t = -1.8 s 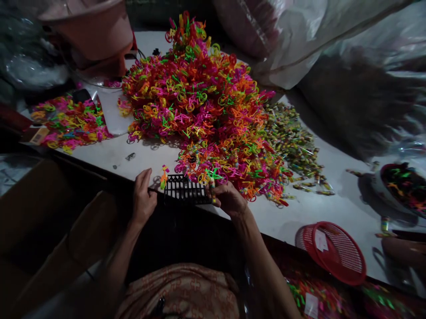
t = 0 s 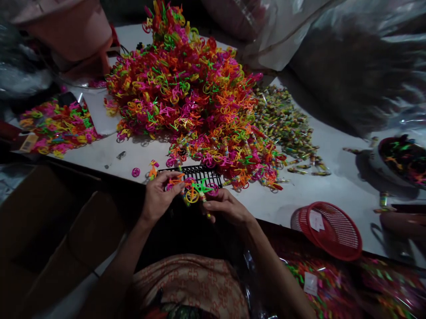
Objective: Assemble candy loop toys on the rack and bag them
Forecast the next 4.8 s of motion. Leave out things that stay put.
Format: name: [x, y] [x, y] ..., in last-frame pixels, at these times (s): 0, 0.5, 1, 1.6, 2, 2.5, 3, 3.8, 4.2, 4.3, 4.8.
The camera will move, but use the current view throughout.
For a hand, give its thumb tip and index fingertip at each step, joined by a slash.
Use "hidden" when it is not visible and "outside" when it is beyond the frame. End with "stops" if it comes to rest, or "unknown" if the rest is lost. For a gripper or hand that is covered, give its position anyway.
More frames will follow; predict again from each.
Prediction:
green, yellow and pink candy loop toy bunch: [198, 190] [207, 181] [181, 166] [169, 181] [159, 185] [159, 190] [159, 190] [160, 190] [157, 191] [157, 191] hidden
pink candy loop toy: hidden hidden hidden hidden hidden [185, 156] [176, 162] [172, 161] [167, 164] [174, 159] [185, 165]
left hand: [185, 181]/[183, 175] [179, 160]/[183, 147] [159, 171]/[164, 166] [160, 169]/[164, 170] [161, 171]/[165, 171] [161, 172]/[165, 171] [161, 173]/[165, 170] [161, 173]/[166, 170] [146, 165]/[148, 154] [156, 167]/[155, 151] [162, 168]/[166, 154]
right hand: [203, 204]/[204, 209] [198, 193]/[205, 194] [177, 174]/[181, 174] [162, 184]/[167, 187] [165, 190]/[161, 189] [190, 164]/[190, 166] [174, 168]/[177, 166] [169, 168]/[168, 166] [172, 168]/[168, 164] [178, 165]/[177, 163] [185, 172]/[188, 175]

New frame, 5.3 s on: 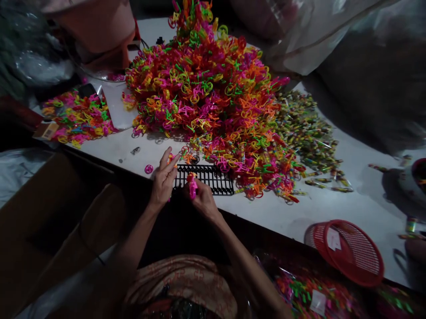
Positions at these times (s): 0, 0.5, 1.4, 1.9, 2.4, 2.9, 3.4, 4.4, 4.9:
pink candy loop toy: [192, 186] [184, 188] [173, 192] [173, 192] hidden hidden hidden hidden hidden
orange candy loop toy: [189, 156] [189, 156] [189, 151] [189, 157] [180, 163] [177, 174] hidden hidden hidden
yellow and magenta candy loop toy: hidden hidden hidden hidden hidden [194, 142] [191, 145] [196, 179] [184, 174]
left hand: [176, 167]/[181, 154] [177, 166]/[181, 153] [177, 169]/[180, 154] [178, 168]/[180, 154] [183, 169]/[186, 154] [181, 168]/[186, 155] [181, 168]/[189, 156] [181, 168]/[188, 155] [188, 173]/[188, 156]
right hand: [188, 191]/[190, 193] [178, 190]/[180, 194] [196, 148]/[193, 149] [184, 165]/[184, 166] [182, 171]/[179, 170] [198, 148]/[199, 146] [197, 150]/[196, 151] [185, 186]/[192, 187] [183, 187]/[179, 185]

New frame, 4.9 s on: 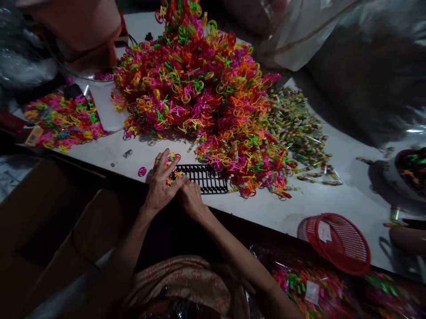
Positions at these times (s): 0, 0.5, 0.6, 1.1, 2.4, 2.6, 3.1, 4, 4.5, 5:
yellow and magenta candy loop toy: [178, 176] [188, 180] [181, 186] [174, 181] [174, 193] stops
green and pink candy loop toy: hidden hidden hidden hidden hidden [189, 150] [198, 152] [191, 161] [179, 166] hidden
left hand: [181, 176]/[181, 158] [173, 173]/[179, 159] [173, 172]/[179, 159] [179, 176]/[178, 157] [178, 173]/[178, 157] stops
right hand: [178, 189]/[174, 187] [177, 185]/[181, 190] [177, 187]/[182, 192] [177, 193]/[173, 194] [193, 145]/[188, 144] [196, 162]/[190, 159] [199, 160]/[195, 163] [180, 164]/[185, 167] [180, 169]/[178, 170] [197, 147]/[192, 148]

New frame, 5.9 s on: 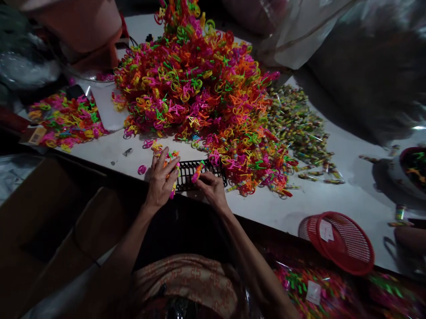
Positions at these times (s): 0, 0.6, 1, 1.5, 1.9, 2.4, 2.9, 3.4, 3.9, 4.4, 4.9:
orange, green and pink candy loop toy: [198, 173] [178, 184] [172, 182] [172, 182] [172, 182] [172, 182] [175, 179] [175, 178] [176, 179] [178, 176] [175, 180]
left hand: [176, 169]/[182, 158] [180, 171]/[180, 159] [176, 170]/[176, 156] [176, 168]/[184, 158] [176, 164]/[182, 155] [173, 165]/[177, 151] [173, 164]/[177, 150] [175, 172]/[181, 159] [174, 178]/[182, 169] [178, 180]/[178, 174] [182, 180]/[178, 178]
right hand: [192, 179]/[192, 180] [180, 188]/[176, 187] [186, 186]/[181, 182] [231, 144]/[226, 148] [228, 151]/[222, 155] [184, 173]/[178, 172] [184, 175]/[178, 173] [183, 172]/[181, 168] [181, 174]/[180, 173] [184, 175]/[184, 175] [184, 179]/[178, 179]

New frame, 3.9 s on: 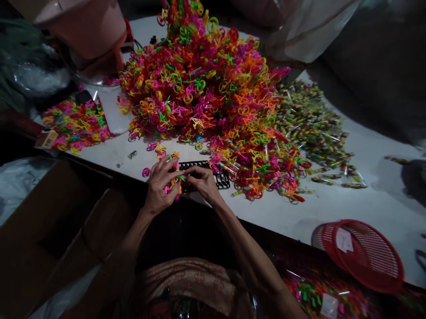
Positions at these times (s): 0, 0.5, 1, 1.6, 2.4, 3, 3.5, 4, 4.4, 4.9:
orange, green and pink candy loop toy: [180, 182] [182, 179] [179, 182] [179, 179] [175, 184] [171, 184] [172, 183] [171, 183] [170, 183] [167, 183]
left hand: [177, 181]/[185, 173] [181, 183]/[181, 177] [185, 184]/[181, 182] [184, 179]/[180, 181] [177, 176]/[177, 181] [174, 178]/[177, 180] [174, 179]/[177, 181] [174, 177]/[174, 182] stops
right hand: [184, 178]/[183, 176] [187, 178]/[187, 178] [188, 182]/[181, 182] [186, 179]/[181, 179] [183, 180]/[181, 178] [184, 179]/[182, 179] [181, 179]/[177, 179] [177, 179]/[175, 179] [177, 181]/[171, 180] [173, 179]/[169, 178]

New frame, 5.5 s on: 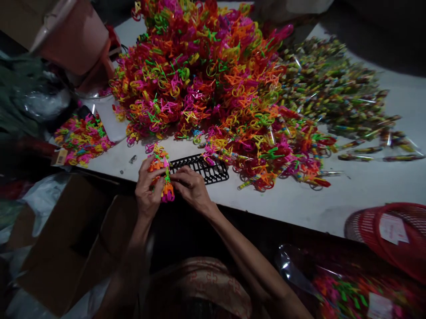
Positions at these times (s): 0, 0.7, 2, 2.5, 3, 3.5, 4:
right hand: [171, 181]/[163, 180] [169, 179]/[167, 174] [177, 165]/[177, 164] [173, 160]/[178, 160] [177, 160]/[184, 160] [173, 160]/[175, 163] [183, 163]/[180, 157]

